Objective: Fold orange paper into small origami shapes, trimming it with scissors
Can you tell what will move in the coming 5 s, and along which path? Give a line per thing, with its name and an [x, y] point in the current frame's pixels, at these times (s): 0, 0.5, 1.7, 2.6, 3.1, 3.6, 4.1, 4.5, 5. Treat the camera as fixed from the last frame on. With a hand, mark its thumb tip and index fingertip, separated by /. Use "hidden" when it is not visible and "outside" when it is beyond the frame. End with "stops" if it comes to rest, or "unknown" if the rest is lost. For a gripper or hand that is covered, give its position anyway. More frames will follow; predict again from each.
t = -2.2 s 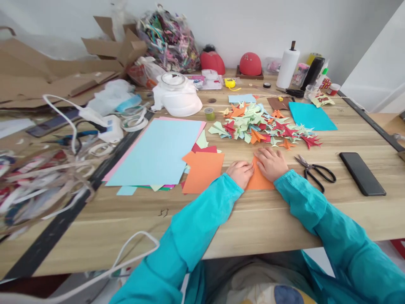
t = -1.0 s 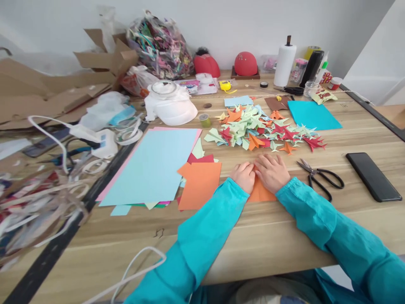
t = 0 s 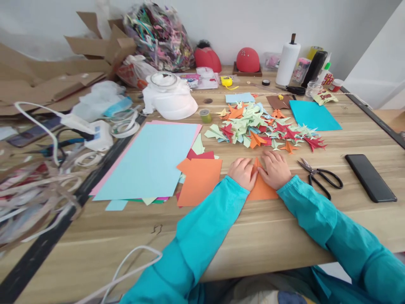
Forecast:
folded orange paper: [260, 186] [261, 186] [262, 197] stops
left hand: [256, 171]/[255, 167] [256, 173]/[252, 173] [259, 168]/[248, 176] [254, 165]/[251, 173] [252, 166]/[253, 173] [259, 167]/[253, 174] [257, 164]/[250, 175] [254, 166]/[251, 174] [259, 174]/[256, 181]
right hand: [259, 166]/[260, 156] [258, 168]/[263, 164] [250, 188]/[257, 188] [251, 183]/[257, 188] [251, 179]/[262, 185] [251, 180]/[262, 186] [252, 179]/[255, 184] [255, 172]/[258, 176] [256, 167]/[262, 174]

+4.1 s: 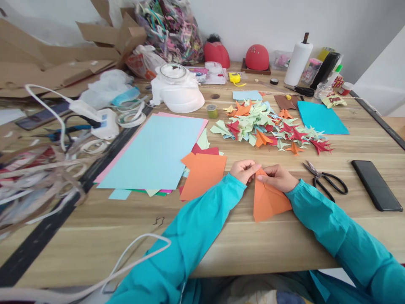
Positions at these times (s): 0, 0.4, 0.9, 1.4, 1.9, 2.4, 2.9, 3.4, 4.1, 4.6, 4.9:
folded orange paper: [268, 198] [267, 197] [267, 200] [263, 199] [267, 187] [264, 177] [243, 147] [243, 146] [242, 146] [234, 144] [243, 143]
left hand: [264, 164]/[255, 174] [260, 166]/[256, 173] [264, 174]/[261, 181] [263, 175]/[259, 182] [259, 178]/[257, 183] [255, 165]/[257, 169] [259, 160]/[257, 169] [262, 162]/[259, 169] [260, 161]/[256, 168] [253, 156]/[249, 162] [262, 164]/[259, 166]
right hand: [257, 178]/[260, 183] [261, 172]/[263, 175] [262, 167]/[267, 174] [264, 164]/[269, 173] [276, 151]/[281, 161] [279, 149]/[282, 158] [264, 164]/[263, 170] [258, 172]/[257, 177] [257, 172]/[258, 177] [258, 176]/[259, 178] [262, 167]/[261, 172]

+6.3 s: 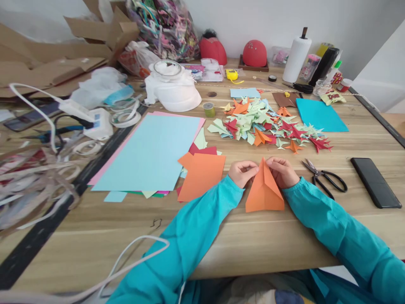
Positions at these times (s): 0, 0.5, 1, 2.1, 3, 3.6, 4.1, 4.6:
folded orange paper: [265, 190] [274, 205] [268, 198] [254, 166] [281, 149] [287, 150] [292, 147] [287, 149]
left hand: [261, 169]/[259, 173] [265, 172]/[259, 180] [258, 163]/[251, 173] [236, 146]/[240, 150] [267, 170]/[265, 174] [264, 172]/[265, 178] [261, 172]/[263, 178] [265, 173]/[266, 177]
right hand: [266, 163]/[267, 166] [262, 179]/[266, 182] [262, 178]/[267, 182] [268, 166]/[270, 172] [266, 161]/[265, 163] [267, 160]/[264, 163] [276, 151]/[274, 153] [269, 158]/[269, 160]

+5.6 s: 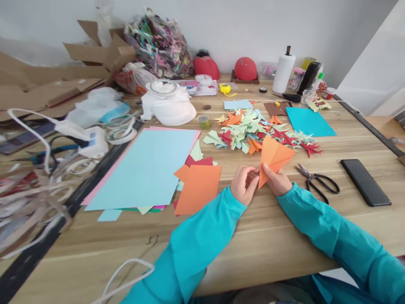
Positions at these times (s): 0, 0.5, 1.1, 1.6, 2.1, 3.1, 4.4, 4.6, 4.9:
folded orange paper: [273, 157] [263, 154] [257, 171] [253, 172] stops
left hand: [258, 179]/[257, 171] [247, 171]/[249, 169] [253, 182]/[256, 182] [250, 184]/[252, 184] [246, 179]/[247, 181] [248, 180]/[246, 183] [249, 180]/[248, 178] [249, 183]/[255, 170] [249, 184]/[256, 170]
right hand: [264, 164]/[258, 168] [267, 166]/[273, 149] [267, 179]/[261, 178] [264, 181]/[263, 179] [263, 176]/[265, 178] [262, 177]/[267, 179] [263, 178]/[269, 183] [263, 177]/[267, 180] [263, 177]/[258, 176]

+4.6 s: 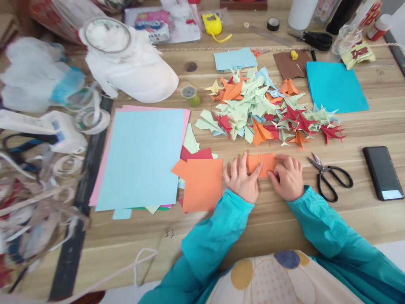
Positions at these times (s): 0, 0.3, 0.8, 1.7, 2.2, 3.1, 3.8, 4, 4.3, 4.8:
left hand: [255, 178]/[262, 163] [254, 178]/[262, 164] [260, 177]/[268, 164] [256, 174]/[264, 164] [256, 173]/[263, 163] [271, 197]/[263, 178] [269, 200]/[263, 180] [268, 200]/[262, 181] [270, 201]/[263, 180] [269, 204]/[261, 183]
right hand: [270, 172]/[274, 174] [270, 173]/[264, 170] [270, 173]/[264, 172] [272, 191]/[266, 176] [280, 174]/[274, 168] [268, 187]/[263, 177] [268, 188]/[263, 178] [268, 190]/[262, 178] [269, 189]/[262, 178] [272, 190]/[269, 178]

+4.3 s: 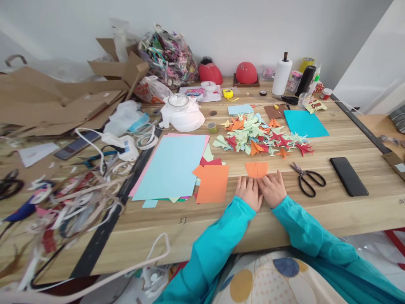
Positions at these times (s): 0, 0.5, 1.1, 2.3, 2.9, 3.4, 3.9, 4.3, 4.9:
folded orange paper: [256, 170] [256, 170] [254, 170] [257, 169] [264, 168] [261, 172] [264, 166] stops
left hand: [263, 195]/[257, 180] [261, 197]/[255, 183] [262, 190]/[259, 179] [257, 175]/[258, 175] [257, 167]/[255, 166] [255, 168]/[255, 166] [259, 168]/[257, 167] stops
right hand: [261, 186]/[256, 179] [263, 187]/[261, 179] [263, 186]/[259, 178] [261, 175]/[257, 172] [268, 168]/[266, 168] [268, 169]/[266, 165] [275, 164]/[266, 167] [264, 172]/[264, 173] [263, 174]/[263, 175]

